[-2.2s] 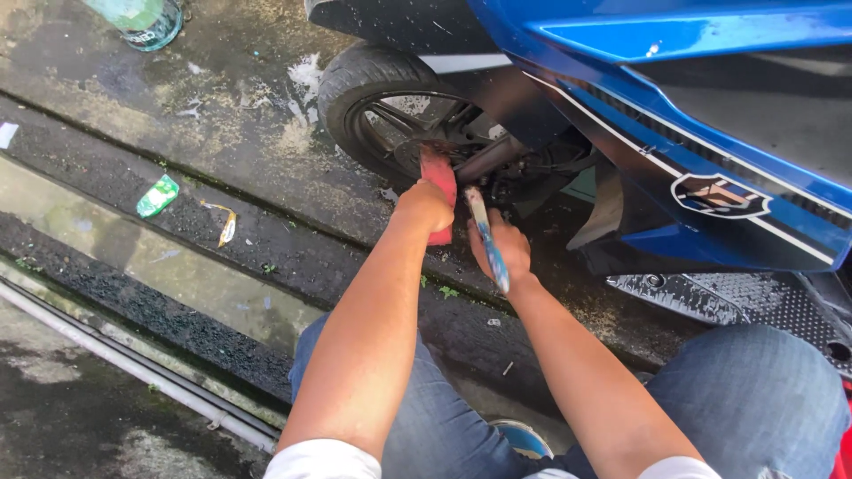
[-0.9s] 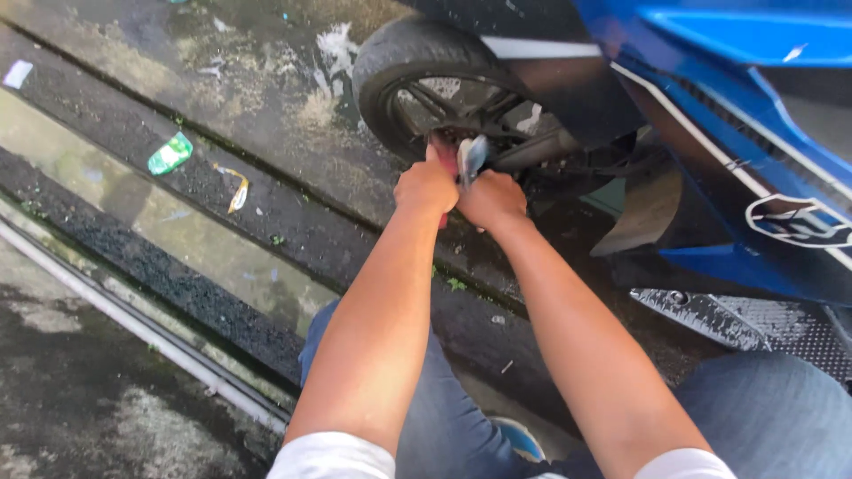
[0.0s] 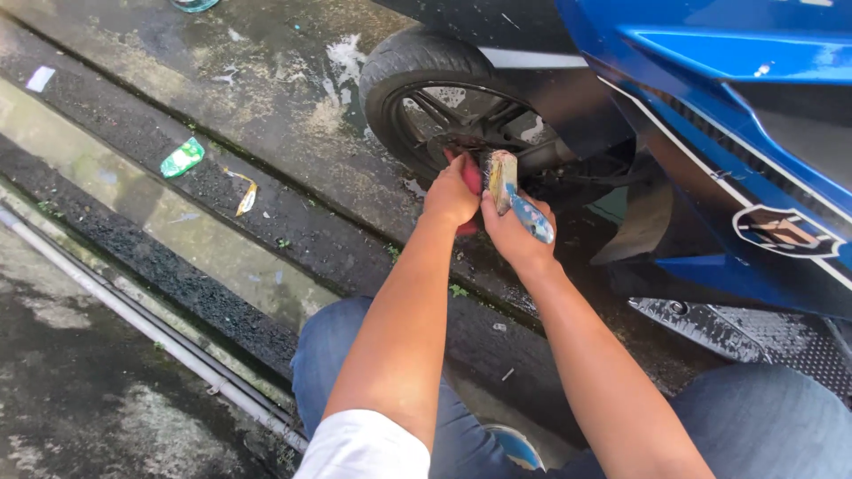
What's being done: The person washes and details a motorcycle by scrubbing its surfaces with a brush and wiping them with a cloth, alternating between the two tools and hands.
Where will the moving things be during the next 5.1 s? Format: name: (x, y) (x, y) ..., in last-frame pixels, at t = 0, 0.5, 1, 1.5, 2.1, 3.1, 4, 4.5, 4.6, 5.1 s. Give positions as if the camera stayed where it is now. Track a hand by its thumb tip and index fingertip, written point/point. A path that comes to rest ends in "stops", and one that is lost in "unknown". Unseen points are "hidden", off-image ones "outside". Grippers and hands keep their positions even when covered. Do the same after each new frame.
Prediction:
paintbrush with worn blue handle: (513, 193) (516, 200) (516, 200) (520, 203) (512, 203) (509, 201) (479, 188) (482, 187) (485, 190) (487, 204)
red cleaning cloth: (469, 182) (411, 206) (453, 166) (428, 188) (454, 160) (420, 217) (438, 176) (438, 212) (440, 200) (441, 190)
left hand: (472, 191)/(462, 156) (449, 178)/(453, 173) (465, 178)/(475, 159) (459, 172)/(468, 158) (452, 189)/(457, 162) (454, 188)/(456, 182) (437, 180)/(436, 171) (451, 188)/(436, 177) (450, 183)/(433, 168) (444, 173)/(429, 158)
right hand: (479, 186)/(505, 199) (490, 196)/(514, 199) (489, 194)/(513, 195) (488, 197)/(514, 193) (490, 194)/(510, 195) (489, 196)/(510, 197) (474, 205)/(489, 214) (475, 192)/(491, 196) (478, 198)/(496, 200) (476, 209)/(491, 214)

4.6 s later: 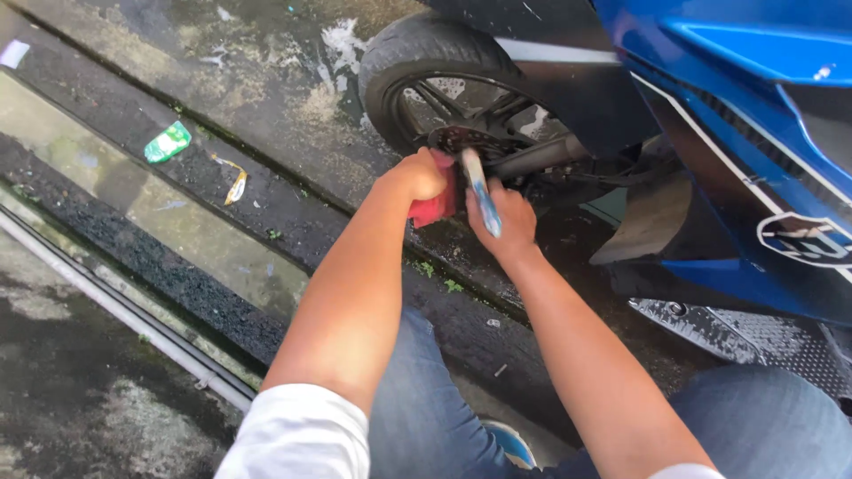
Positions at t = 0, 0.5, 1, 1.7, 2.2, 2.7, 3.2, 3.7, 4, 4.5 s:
paintbrush with worn blue handle: (479, 188) (481, 202) (480, 210) (481, 216) (480, 215) (480, 214) (484, 199) (483, 206) (492, 198) (487, 205)
left hand: (444, 180)/(428, 165) (438, 170)/(424, 155) (440, 174)/(429, 157) (444, 172)/(430, 155) (447, 171)/(431, 157) (450, 173)/(436, 151) (450, 172)/(434, 149) (448, 173)/(436, 152) (445, 180)/(434, 159) (448, 181)/(437, 161)
right hand: (472, 196)/(490, 198) (470, 207)/(486, 212) (466, 208)/(481, 217) (470, 211)/(487, 218) (469, 215)/(488, 221) (466, 207)/(487, 214) (471, 189)/(490, 195) (470, 200)/(489, 208) (475, 189)/(495, 190) (473, 199)/(489, 205)

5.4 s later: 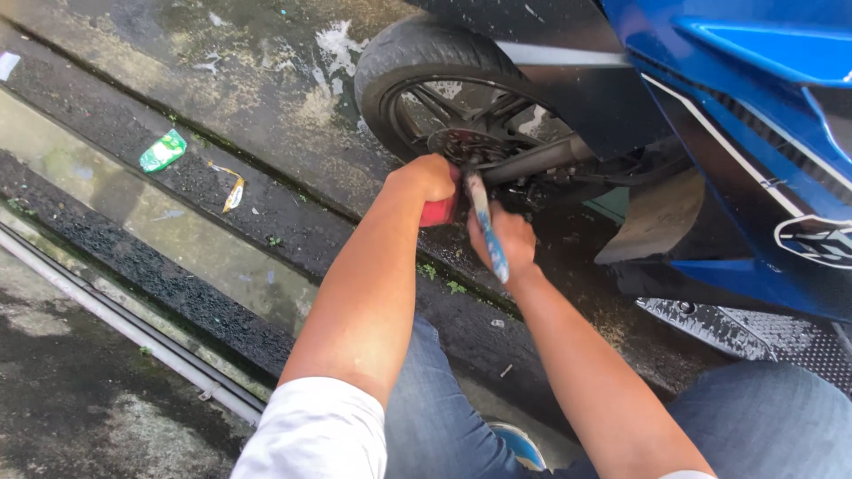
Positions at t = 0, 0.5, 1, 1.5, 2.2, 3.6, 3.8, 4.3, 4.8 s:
paintbrush with worn blue handle: (483, 221) (484, 213) (488, 205) (497, 214) (497, 222) (488, 203) (488, 214) (485, 220) (499, 206)
red cleaning cloth: (439, 206) (441, 205) (438, 207) (445, 203) (442, 206) (440, 208) (442, 207) (442, 209) (440, 185)
right hand: (473, 217)/(487, 221) (469, 217)/(486, 219) (471, 205)/(487, 213) (486, 207)/(501, 202) (491, 220)/(506, 191) (476, 212)/(487, 214) (475, 214)/(491, 216) (468, 221)/(484, 226) (474, 198)/(490, 203)

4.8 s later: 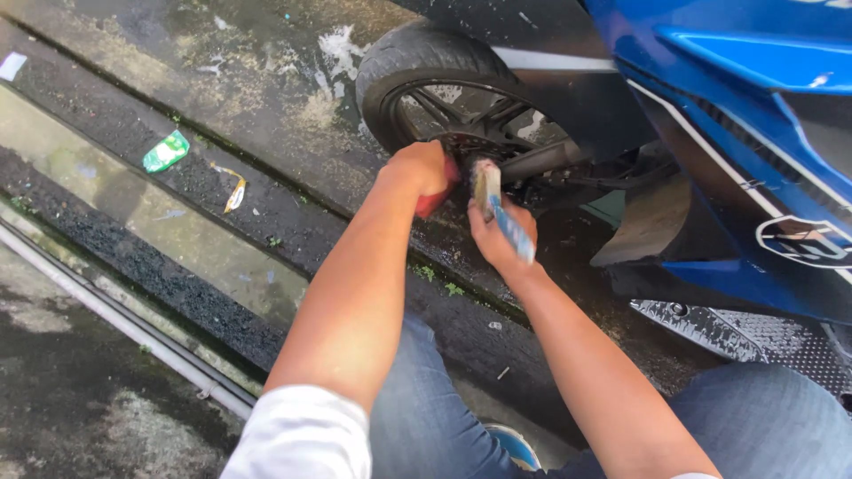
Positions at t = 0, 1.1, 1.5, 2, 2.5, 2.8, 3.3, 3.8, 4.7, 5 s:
paintbrush with worn blue handle: (497, 208) (488, 193) (491, 205) (482, 215) (487, 226) (492, 238) (504, 220) (493, 234) (484, 226) (492, 237)
red cleaning cloth: (438, 188) (452, 149) (462, 150) (470, 149) (465, 147) (470, 157) stops
left hand: (440, 185)/(435, 167) (443, 168)/(467, 126) (461, 160)/(460, 130) (453, 143)/(459, 131) (457, 148)/(459, 131) (459, 150)/(464, 137) stops
right hand: (472, 200)/(488, 206) (476, 189)/(500, 177) (472, 191)/(497, 186) (467, 206)/(489, 202) (476, 208)/(488, 209) (473, 222)/(494, 215) (480, 203)/(509, 198) (483, 215)/(490, 217) (471, 215)/(483, 211) (480, 221)/(491, 222)

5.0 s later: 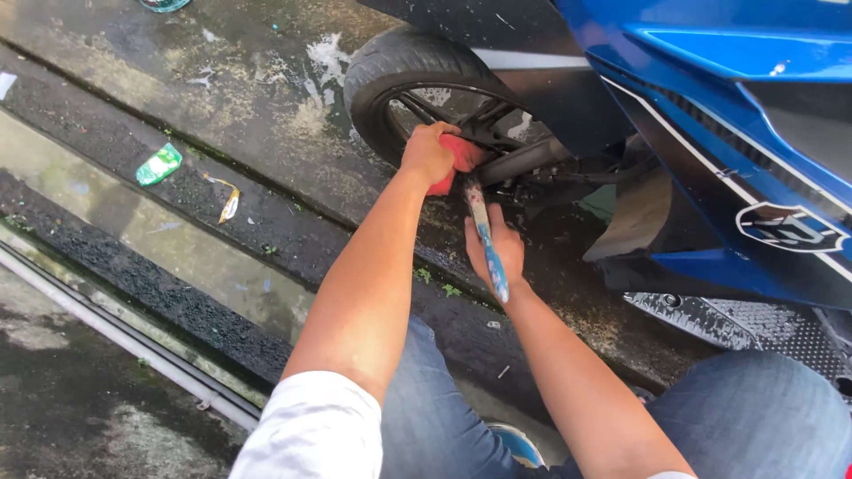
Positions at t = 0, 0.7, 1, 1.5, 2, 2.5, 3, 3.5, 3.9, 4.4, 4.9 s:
paintbrush with worn blue handle: (483, 236) (484, 229) (498, 221) (528, 252) (607, 336) (685, 408) (726, 450) outside outside outside outside
red cleaning cloth: (457, 158) (448, 164) (437, 179) (465, 213) (538, 257) (615, 310) (661, 352) (831, 395) outside outside outside
left hand: (442, 152)/(458, 135) (448, 161)/(452, 125) (433, 180)/(415, 152) (468, 214)/(453, 202) (559, 273)/(536, 236) (639, 344)/(620, 305) (694, 386)/(665, 351) (851, 453)/(808, 386) outside outside outside
right hand: (471, 220)/(482, 221) (475, 218)/(484, 212) (480, 198)/(495, 194) (509, 224)/(522, 218) (569, 308)/(584, 288) (649, 376)/(658, 351) (688, 404)/(701, 383) (836, 463)/(851, 456) outside outside outside

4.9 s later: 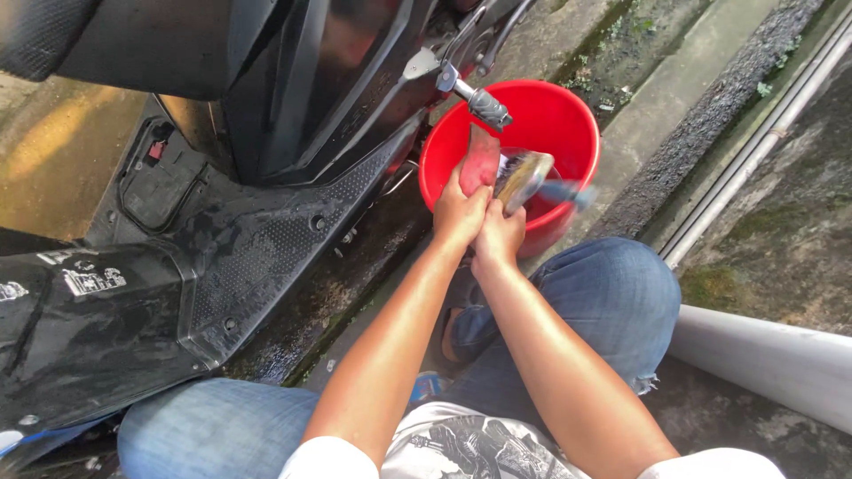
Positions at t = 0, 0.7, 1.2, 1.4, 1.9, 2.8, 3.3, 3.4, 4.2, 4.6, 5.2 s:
paintbrush with worn blue handle: (539, 184) (488, 180) (488, 180) (488, 180) (488, 180) (488, 180) (488, 180) (488, 180) (488, 180) (488, 180) hidden
red cleaning cloth: (481, 160) (475, 170) (423, 163) (388, 173) (257, 230) (196, 269) (178, 242) (179, 299) (173, 293) (169, 268) (170, 317)
left hand: (491, 188)/(470, 161) (475, 180)/(458, 180) (414, 182)/(411, 172) (376, 195)/(372, 182) (243, 257)/(248, 241) (213, 317)/(215, 300) (218, 373)/(174, 343) (215, 375)/(166, 347) (226, 367)/(169, 339) stops
right hand: (491, 199)/(501, 199) (473, 191)/(492, 178) (419, 191)/(452, 156) (380, 203)/(415, 162) (249, 265)/(282, 206) (220, 299)/(192, 252) (223, 271)/(169, 234) (236, 317)/(156, 296) (221, 319)/(147, 288) (211, 297)/(151, 271) (218, 328)/(153, 312)

